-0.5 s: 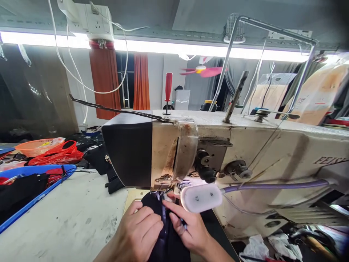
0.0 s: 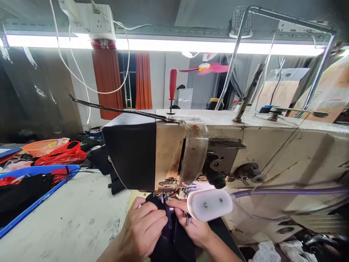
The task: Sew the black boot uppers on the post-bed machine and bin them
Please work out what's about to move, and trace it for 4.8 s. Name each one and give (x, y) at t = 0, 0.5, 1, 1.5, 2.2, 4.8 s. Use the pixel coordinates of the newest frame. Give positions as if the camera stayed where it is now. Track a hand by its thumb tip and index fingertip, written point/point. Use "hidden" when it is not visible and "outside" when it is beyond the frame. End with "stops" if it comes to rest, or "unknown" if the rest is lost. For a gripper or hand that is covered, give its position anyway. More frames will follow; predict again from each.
black boot upper: (169, 234) (168, 234) (166, 234) (166, 233) (166, 230) (161, 232)
metal thread snips: (188, 218) (189, 220) (187, 216) (186, 210) hidden hidden
left hand: (161, 219)/(169, 219) (159, 219)/(164, 220) (159, 208)/(165, 208) (155, 201)/(162, 203) (155, 200)/(161, 203) (158, 216)/(159, 216)
right hand: (177, 211)/(167, 207) (178, 216)/(168, 208) (176, 214)/(166, 208) (174, 204)/(166, 202) (174, 202)/(166, 200) (168, 261)/(161, 254)

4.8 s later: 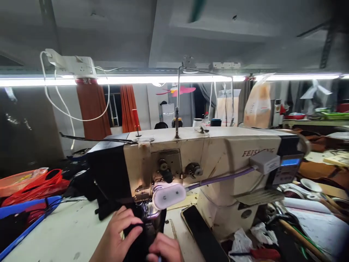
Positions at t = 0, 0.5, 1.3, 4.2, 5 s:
black boot upper: (143, 237) (138, 246) (142, 235) (139, 235) (138, 240)
metal thread snips: hidden (156, 246) (159, 238) (161, 254) (158, 253)
left hand: (139, 222)/(141, 223) (142, 216)/(143, 218) (142, 206)/(147, 205) (145, 213)/(135, 195) (146, 213)/(136, 194)
right hand: (150, 261)/(144, 259) (156, 227)/(146, 222) (157, 222)/(148, 217) (150, 240)/(152, 251) (153, 234)/(149, 240)

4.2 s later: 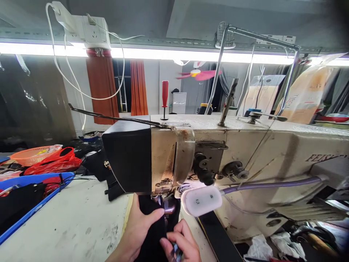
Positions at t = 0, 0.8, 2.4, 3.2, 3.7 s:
black boot upper: (154, 229) (151, 234) (156, 246) (155, 244) (164, 246)
metal thread snips: (176, 252) (175, 254) hidden (200, 208) hidden
curved metal hook cover: (170, 205) (170, 205) (170, 205) (184, 220) (181, 219)
left hand: (161, 208)/(148, 185) (162, 208)/(149, 185) (140, 218)/(128, 232) (136, 218)/(130, 221) (159, 219)/(163, 218)
right hand: (165, 236)/(165, 246) (170, 231)/(164, 236) unknown

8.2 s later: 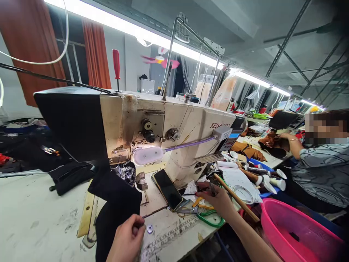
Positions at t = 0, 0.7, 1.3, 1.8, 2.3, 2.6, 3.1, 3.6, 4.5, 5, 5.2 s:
metal thread snips: (210, 191) (175, 208) (170, 219) (177, 221) (169, 235) (164, 245) (156, 186) (147, 168) (144, 168) stops
metal bobbin case: hidden (152, 223) (148, 235) (149, 233) (143, 222) (136, 219) (138, 184) hidden hidden hidden hidden
left hand: (144, 226)/(146, 227) (155, 228)/(157, 217) (146, 234)/(149, 233) (143, 231)/(149, 232) (137, 222)/(144, 222) (140, 219)/(138, 219) (138, 199)/(131, 191) (109, 184)/(111, 189) (109, 196)/(109, 204) unknown
right hand: (199, 190)/(198, 184) (161, 217)/(164, 224) (154, 231)/(159, 236) (158, 225)/(168, 236) (160, 225)/(160, 240) (152, 257)/(151, 225) (143, 180)/(140, 180) (139, 168)/(135, 172) (128, 167)/(124, 168) (137, 170)/(127, 170) (138, 171)/(127, 172)

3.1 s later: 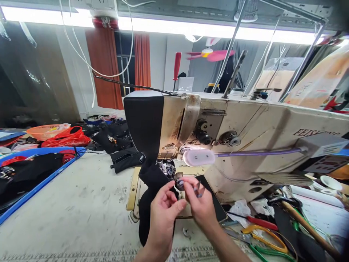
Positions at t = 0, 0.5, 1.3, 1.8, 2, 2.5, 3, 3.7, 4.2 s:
black boot upper: (152, 193) (152, 193) (152, 193) (152, 193) (152, 193) (152, 193) (160, 211) (161, 205) (159, 209)
metal thread snips: (200, 193) (188, 171) (184, 169) (182, 168) (182, 171) (195, 198) (204, 204) (192, 189) (200, 224)
black smartphone: (213, 199) (213, 199) (213, 199) (213, 199) (213, 199) (213, 199) (203, 194) (197, 175) (204, 183)
empty silver bobbin: (187, 233) (187, 233) (187, 233) (187, 233) (187, 233) (187, 233) (187, 233) (187, 233) (195, 225)
curved metal hook cover: (181, 183) (181, 183) (181, 183) (181, 183) (181, 183) (180, 181) (171, 171) stops
left hand: (181, 199)/(173, 189) (155, 176)/(156, 181) (155, 187)/(155, 194) unknown
right hand: (186, 182)/(181, 181) (179, 168)/(175, 171) (169, 165)/(165, 165) (177, 170)/(167, 168) (177, 171)/(167, 169) (195, 179)/(187, 178) (201, 199)/(198, 186) (191, 185)/(202, 172) (203, 228)/(197, 219)

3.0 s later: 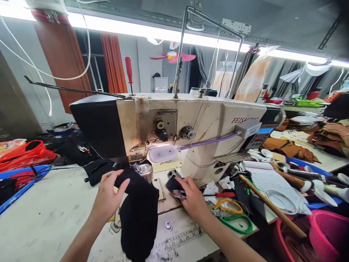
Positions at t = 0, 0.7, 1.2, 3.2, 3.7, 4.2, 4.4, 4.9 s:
black boot upper: (139, 211) (139, 206) (138, 210) (135, 189) stops
metal thread snips: (179, 193) (171, 182) (179, 212) hidden hidden (158, 189) (154, 180) (155, 183)
black smartphone: (176, 185) (171, 168) (174, 175) stops
empty silver bobbin: (168, 225) (168, 225) (175, 214) hidden hidden hidden hidden hidden
left hand: (127, 178)/(124, 172) (126, 177)/(126, 175) (126, 173)/(127, 175) (136, 170)/(142, 168) (137, 170)/(142, 168) (137, 169)/(141, 166) stops
right hand: (176, 189)/(174, 178) (170, 178)/(178, 164) (182, 214)/(176, 208) unknown

